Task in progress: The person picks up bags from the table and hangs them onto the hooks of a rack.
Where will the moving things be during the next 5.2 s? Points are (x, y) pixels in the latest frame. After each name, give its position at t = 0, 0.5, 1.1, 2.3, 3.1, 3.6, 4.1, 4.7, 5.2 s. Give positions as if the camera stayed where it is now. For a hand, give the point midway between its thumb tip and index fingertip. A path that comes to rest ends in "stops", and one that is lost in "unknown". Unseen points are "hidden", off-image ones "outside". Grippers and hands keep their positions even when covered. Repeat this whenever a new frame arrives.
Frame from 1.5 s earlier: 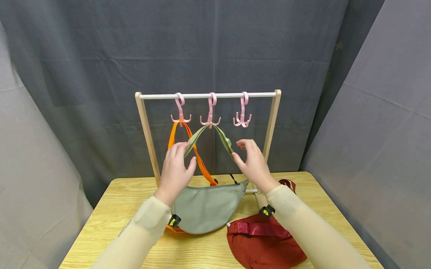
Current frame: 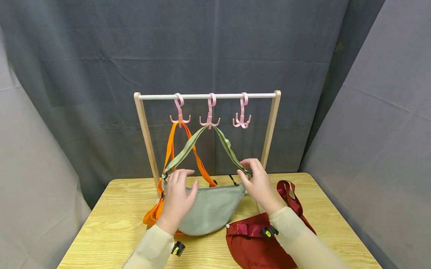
left hand: (203, 176) (203, 183) (203, 191) (221, 207) (233, 216) (236, 221) (240, 223) (242, 224) (243, 225)
right hand: (245, 167) (246, 174) (248, 182) (251, 198) (255, 207) (257, 217) (263, 223) (270, 225) (273, 228)

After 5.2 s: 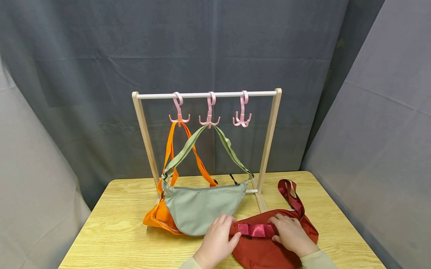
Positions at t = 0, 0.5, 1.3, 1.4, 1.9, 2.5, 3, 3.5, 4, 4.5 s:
right hand: (275, 228) (276, 230) (276, 231) (276, 231) (276, 230) (277, 232) (273, 231) (269, 230) (267, 232) (265, 225)

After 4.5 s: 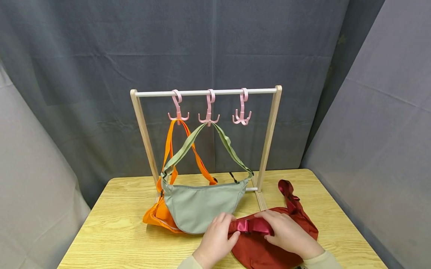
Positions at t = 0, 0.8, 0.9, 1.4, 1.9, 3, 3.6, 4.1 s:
left hand: (243, 223) (246, 219) (247, 218) (250, 219) (252, 221) (251, 222) (248, 220) (245, 219)
right hand: (264, 223) (257, 221) (257, 221) (255, 223) (252, 225) (252, 226) (257, 219) (265, 214)

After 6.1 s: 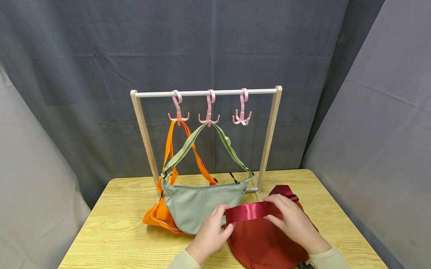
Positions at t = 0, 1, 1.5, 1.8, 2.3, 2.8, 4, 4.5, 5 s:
left hand: (238, 212) (240, 215) (239, 217) (239, 218) (237, 217) (234, 215) (227, 209) (226, 206) (224, 204)
right hand: (269, 207) (256, 216) (253, 218) (254, 216) (260, 211) (267, 207) (273, 201) (271, 199) (271, 195)

